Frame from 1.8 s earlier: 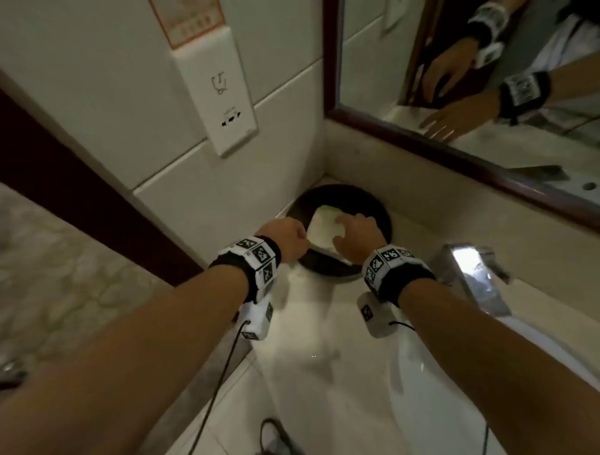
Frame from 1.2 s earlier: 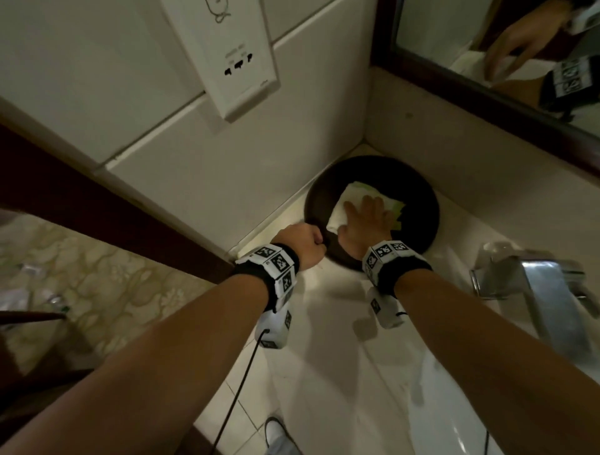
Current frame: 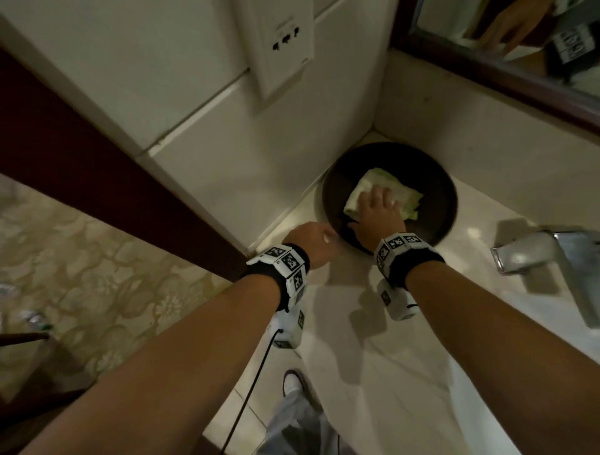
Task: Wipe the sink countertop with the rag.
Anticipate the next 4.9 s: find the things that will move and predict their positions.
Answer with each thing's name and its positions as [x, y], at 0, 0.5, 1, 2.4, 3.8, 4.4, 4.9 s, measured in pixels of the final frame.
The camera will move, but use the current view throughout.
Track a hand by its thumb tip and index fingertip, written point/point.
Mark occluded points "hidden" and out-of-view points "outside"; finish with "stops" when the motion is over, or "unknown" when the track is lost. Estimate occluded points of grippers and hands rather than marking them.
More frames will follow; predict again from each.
white rag with green trim: [382, 197] [373, 182] [309, 257] [293, 263] [380, 303] [357, 313] [455, 309]
left hand: [334, 242]/[335, 235] [302, 246]/[304, 239] [265, 266]/[268, 260] [255, 295]/[257, 294] [309, 301]/[314, 283] [311, 308]/[318, 283] [317, 309]/[324, 287]
right hand: [352, 222]/[365, 194] [378, 192]/[379, 176] [293, 300]/[295, 268] [267, 277]/[272, 249] [352, 302]/[366, 275] [322, 314]/[344, 285] [415, 301]/[446, 283]

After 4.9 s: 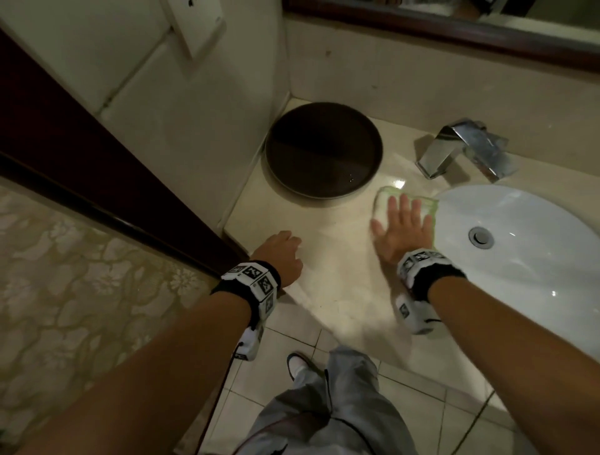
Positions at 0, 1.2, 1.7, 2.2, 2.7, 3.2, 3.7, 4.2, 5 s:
white rag with green trim: [405, 214] [402, 195] [384, 229] [407, 204] [362, 276] [362, 239] [318, 274] [387, 323] [359, 278]
left hand: [298, 257]/[298, 239] [315, 253]/[306, 224] [312, 249]/[308, 222] [312, 249]/[307, 223] [307, 252]/[306, 226] [296, 245]/[307, 224] [303, 237]/[304, 218] [306, 263]/[305, 225] [305, 277]/[305, 225]
right hand: [375, 220]/[392, 199] [374, 204]/[381, 182] [365, 246]/[361, 221] [383, 212]/[391, 190] [334, 287]/[346, 259] [333, 238]/[352, 218] [283, 281]/[299, 254] [358, 322]/[376, 294] [334, 277]/[348, 253]

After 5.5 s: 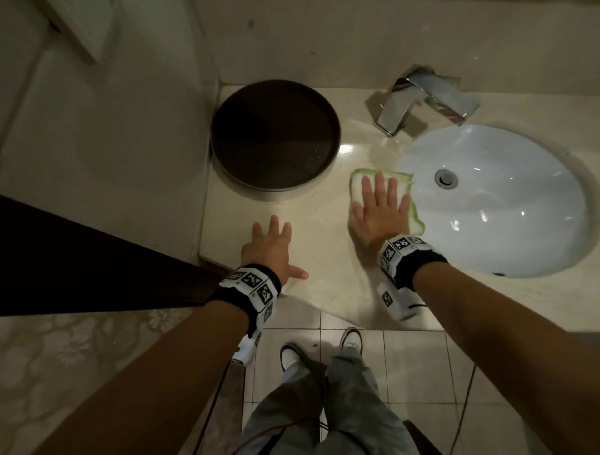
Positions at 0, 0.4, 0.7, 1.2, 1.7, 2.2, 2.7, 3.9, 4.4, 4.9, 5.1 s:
white rag with green trim: [383, 199] [361, 254] [360, 281] [462, 276] [407, 287] [492, 296] [418, 300] [543, 307] [552, 306] outside outside
left hand: [304, 276]/[286, 221] [305, 276]/[287, 222] [305, 274]/[286, 223] [359, 281]/[361, 240] [369, 299]/[368, 251] [367, 301]/[366, 251] [368, 301]/[366, 250] [480, 318]/[475, 268] [498, 329]/[492, 278] stops
right hand: [357, 202]/[367, 179] [332, 268]/[341, 238] [336, 304]/[338, 272] [435, 274]/[448, 249] [377, 297]/[386, 267] [462, 291]/[479, 268] [389, 310]/[398, 279] [515, 313]/[520, 283] [519, 310]/[527, 283] [588, 299]/[598, 273] [597, 298]/outside

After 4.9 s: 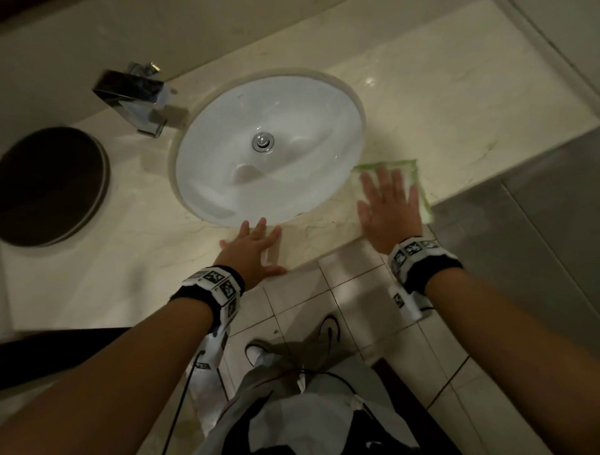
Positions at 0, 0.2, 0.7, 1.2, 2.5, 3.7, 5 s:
white rag with green trim: [391, 192] [398, 191] [352, 214] [394, 196] [404, 184] [486, 143] [475, 152]
left hand: [286, 268]/[279, 222] [287, 267]/[279, 222] [288, 268]/[278, 222] [287, 264]/[279, 223] [353, 227]/[362, 192] [379, 215]/[358, 199] [430, 179]/[419, 142]
right hand: [363, 203]/[368, 175] [367, 200]/[375, 171] [330, 235]/[327, 206] [360, 209]/[366, 181] [378, 196]/[385, 172] [458, 160]/[454, 134] [449, 173]/[446, 145]

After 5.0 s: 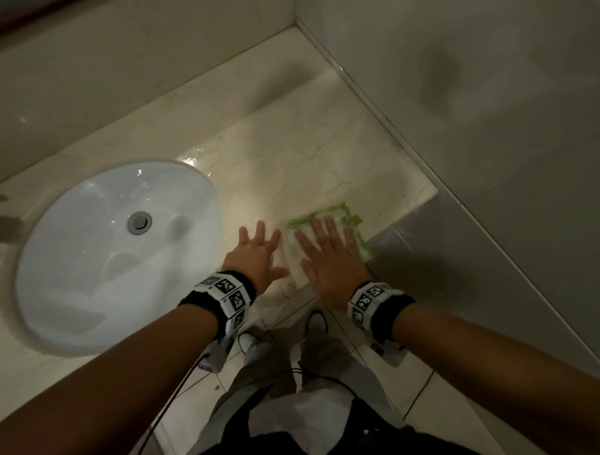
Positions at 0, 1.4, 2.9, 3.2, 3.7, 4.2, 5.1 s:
white rag with green trim: [326, 236] [316, 210] [255, 245] [328, 189] [318, 195] [330, 182] [309, 224]
left hand: [287, 268]/[277, 227] [224, 279]/[236, 252] [222, 241]/[232, 228] [255, 241]/[261, 220] [272, 247]/[261, 207] stops
right hand: [304, 261]/[300, 230] [289, 217]/[292, 189] [222, 274]/[220, 246] [307, 200]/[307, 175] [294, 218]/[293, 191] [313, 201]/[308, 176] [284, 237]/[288, 209]

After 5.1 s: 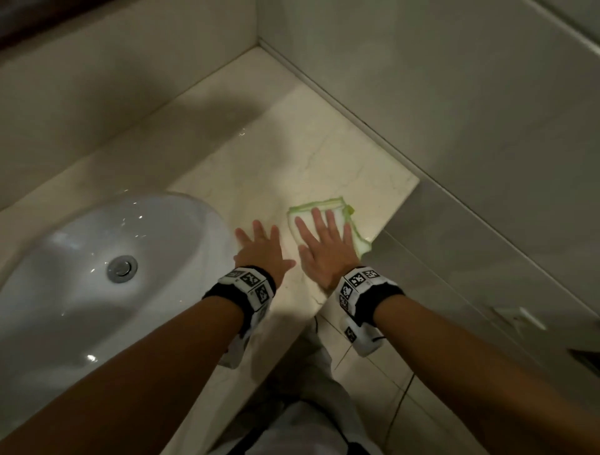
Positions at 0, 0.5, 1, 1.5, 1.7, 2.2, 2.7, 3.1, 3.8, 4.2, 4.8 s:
white rag with green trim: [323, 228] [343, 182] [359, 161] [332, 164] [348, 139] [294, 187] [339, 129] [258, 192] [309, 129] [231, 165] [262, 124]
left hand: [293, 259]/[272, 224] [291, 258]/[270, 233] [299, 242]/[272, 235] [294, 235]/[272, 233] [290, 228]/[271, 226] [279, 220]/[243, 217] [274, 225]/[245, 219] [256, 229]/[239, 216] [246, 232]/[233, 211] [247, 230]/[231, 214] [252, 236]/[231, 211]
right hand: [302, 246]/[299, 218] [326, 196]/[320, 173] [338, 176]/[332, 152] [321, 182]/[307, 162] [335, 152]/[326, 131] [286, 213]/[268, 191] [323, 143]/[317, 121] [245, 216]/[230, 194] [294, 144]/[290, 123] [218, 188]/[198, 167] [247, 138]/[236, 119]

